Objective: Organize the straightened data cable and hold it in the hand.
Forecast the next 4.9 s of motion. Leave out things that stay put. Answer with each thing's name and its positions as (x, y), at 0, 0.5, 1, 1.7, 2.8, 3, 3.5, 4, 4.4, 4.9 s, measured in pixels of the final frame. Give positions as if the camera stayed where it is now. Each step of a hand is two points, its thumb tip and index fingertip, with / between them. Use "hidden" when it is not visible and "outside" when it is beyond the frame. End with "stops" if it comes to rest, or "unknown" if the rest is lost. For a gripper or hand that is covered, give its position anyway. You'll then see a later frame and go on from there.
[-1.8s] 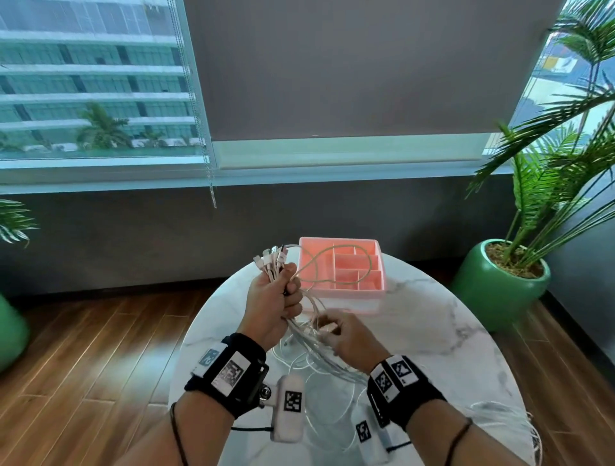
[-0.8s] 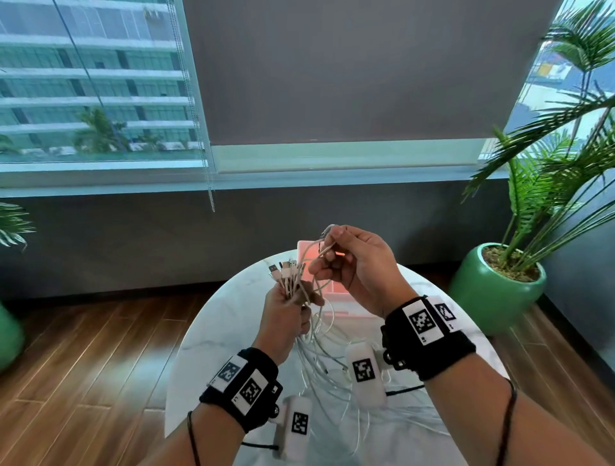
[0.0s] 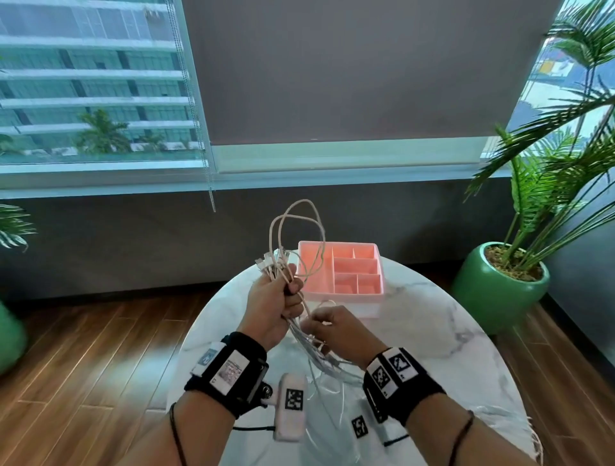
bundle of white data cables: (296, 331) (297, 328) (289, 343) (294, 348) (306, 353) (296, 357) (304, 357) (304, 348) (294, 339) (314, 337)
white data cable: (300, 226) (302, 218) (331, 263) (405, 270) (330, 294) (379, 296) (484, 325) hidden hidden hidden
left hand: (289, 274)/(290, 273) (276, 260)/(282, 259) (264, 282)/(270, 281) (280, 274)/(283, 281) (307, 278)/(310, 284) (281, 277)/(289, 283) (292, 274)/(299, 285) (289, 265)/(295, 282) (265, 266)/(270, 291) (259, 272)/(250, 291)
right hand: (304, 328)/(306, 334) (338, 350)/(339, 356) (356, 252)/(358, 279) (447, 243)/(444, 253) (347, 297)/(339, 303) (427, 299)/(420, 304) (571, 325)/(560, 316) (314, 304)/(307, 281) (289, 361)/(304, 364) (384, 360)/(409, 372)

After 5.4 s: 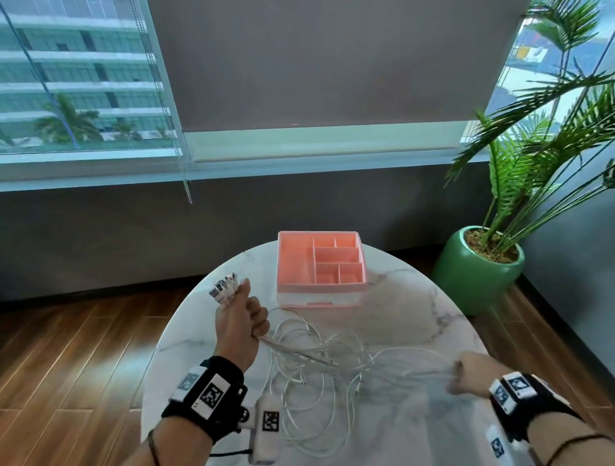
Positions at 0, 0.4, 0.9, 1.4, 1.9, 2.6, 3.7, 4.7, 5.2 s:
bundle of white data cables: (298, 354) (277, 349) (297, 372) (266, 386) (265, 378) (269, 358) (271, 366) (257, 353) (281, 365)
white data cable: hidden hidden hidden (320, 350) (326, 337) (271, 332) (351, 316) (342, 349) (311, 287)
left hand: (250, 283)/(241, 300) (264, 282)/(254, 303) (231, 292)/(220, 310) (254, 320)/(234, 332) (252, 303)/(239, 320) (257, 285)/(255, 309) (232, 275)/(239, 283) (208, 266)/(207, 291) (285, 280)/(276, 292)
right hand: (447, 391)/(459, 381) (266, 366)/(283, 367) (397, 403)/(412, 416) (319, 364)/(333, 371) (348, 330)/(341, 339) (268, 330)/(270, 349) (355, 279)/(355, 290) (374, 339)/(374, 349) (319, 258)/(316, 275)

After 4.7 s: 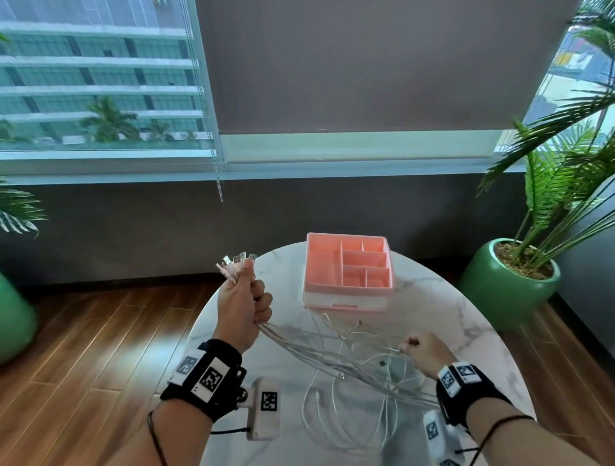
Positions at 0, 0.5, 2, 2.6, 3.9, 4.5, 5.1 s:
bundle of white data cables: (290, 346) (313, 360) (301, 341) (303, 341) (313, 359) (305, 351) (346, 352)
white data cable: (370, 351) (344, 287) (332, 286) (338, 264) (428, 337) hidden hidden
left hand: (247, 260)/(247, 283) (320, 279)/(310, 289) (281, 263)/(281, 271) (286, 264)/(283, 272) (278, 270)/(275, 292) (240, 273)/(242, 297) (262, 288)/(261, 310)
right hand: (401, 345)/(401, 354) (353, 259)/(349, 275) (369, 309)/(372, 315) (373, 263)/(370, 270) (454, 354)/(467, 333) (346, 378)/(368, 389) (506, 363)/(521, 377)

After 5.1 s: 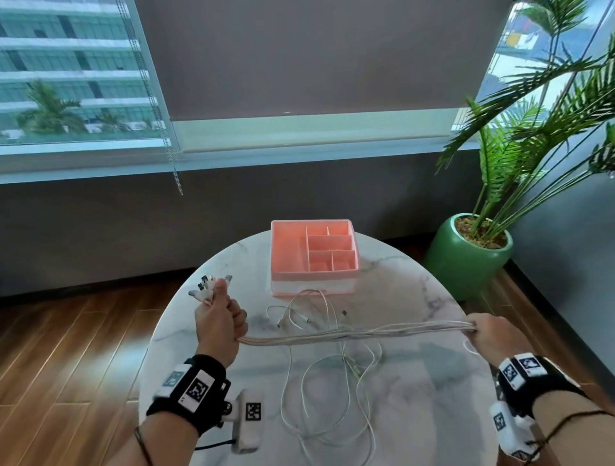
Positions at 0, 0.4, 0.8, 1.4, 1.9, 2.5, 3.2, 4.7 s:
bundle of white data cables: (312, 337) (298, 363) (271, 365) (267, 373) (262, 363) (279, 355) (274, 340) (277, 344)
white data cable: (315, 307) (315, 307) (315, 307) (315, 307) (296, 297) (294, 249) (303, 297) (297, 254)
left hand: (222, 281)/(221, 305) (221, 284)/(220, 308) (222, 292)/(224, 315) (230, 306)/(225, 330) (233, 291)/(229, 318) (269, 276)/(274, 294) (240, 277)/(240, 291) (260, 271)/(266, 287)
right hand: (463, 330)/(476, 342) (416, 389)/(421, 374) (289, 393)/(306, 386) (322, 364)/(332, 355) (303, 320)/(303, 330) (310, 254)/(303, 241) (349, 274)/(349, 277) (326, 260)/(316, 258)

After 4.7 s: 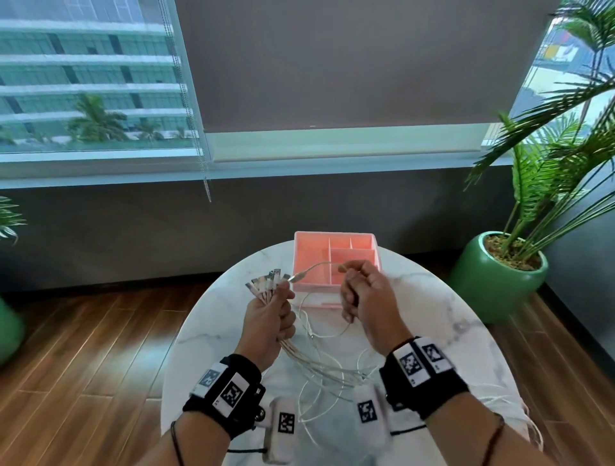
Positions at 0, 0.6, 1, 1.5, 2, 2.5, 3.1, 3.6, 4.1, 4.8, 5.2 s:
bundle of white data cables: (298, 356) (294, 353) (294, 350) (301, 367) (299, 361) (296, 347) (291, 356) (299, 366) (298, 370) (278, 346) (289, 364)
white data cable: (322, 267) (320, 297) (340, 344) (359, 313) (330, 328) (335, 282) (330, 228) (370, 236) (436, 360) hidden hidden
left hand: (284, 281)/(289, 297) (273, 283)/(277, 301) (248, 277)/(254, 295) (293, 279)/(286, 299) (308, 292)/(313, 301) (288, 275)/(295, 286) (281, 285)/(288, 293) (291, 289)/(292, 300) (274, 287)/(280, 306) (266, 283)/(273, 296) (278, 291)/(276, 308)
right hand: (350, 275)/(340, 272) (306, 330)/(311, 339) (378, 351)/(384, 358) (345, 287)/(325, 278) (336, 307)/(333, 295) (345, 329)/(350, 331) (374, 214)/(375, 241) (434, 207)/(424, 230) (494, 320)/(501, 337) (274, 358)/(292, 371) (297, 388)/(306, 390)

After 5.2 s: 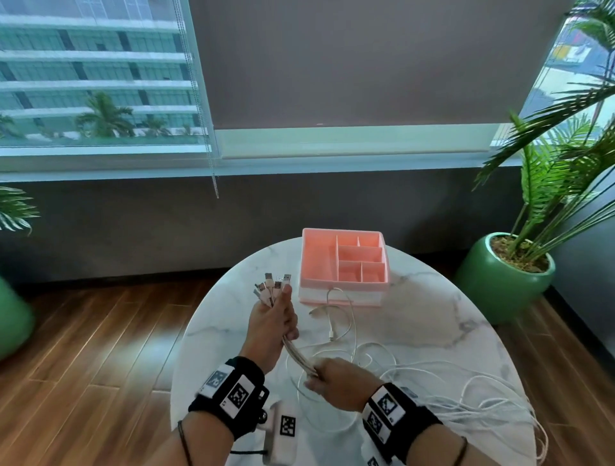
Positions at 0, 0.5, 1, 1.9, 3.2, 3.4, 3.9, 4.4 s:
bundle of white data cables: (298, 357) (303, 347) (299, 351) (330, 353) (296, 381) (303, 376) (301, 359) (303, 351)
white data cable: hidden hidden hidden (344, 387) (367, 364) (379, 332) (374, 318) (341, 325)
left hand: (289, 285)/(287, 303) (302, 306)/(311, 314) (305, 295)/(313, 304) (261, 295)/(248, 311) (291, 307)/(274, 323) (302, 298)/(288, 317) (303, 290)/(299, 311) (273, 277)/(268, 292)
right hand: (306, 381)/(315, 383) (288, 279)/(284, 263) (295, 290)/(293, 265) (463, 366)/(486, 380) (395, 348)/(402, 356) (391, 286)/(390, 296) (306, 314)/(291, 297) (362, 327)/(362, 332)

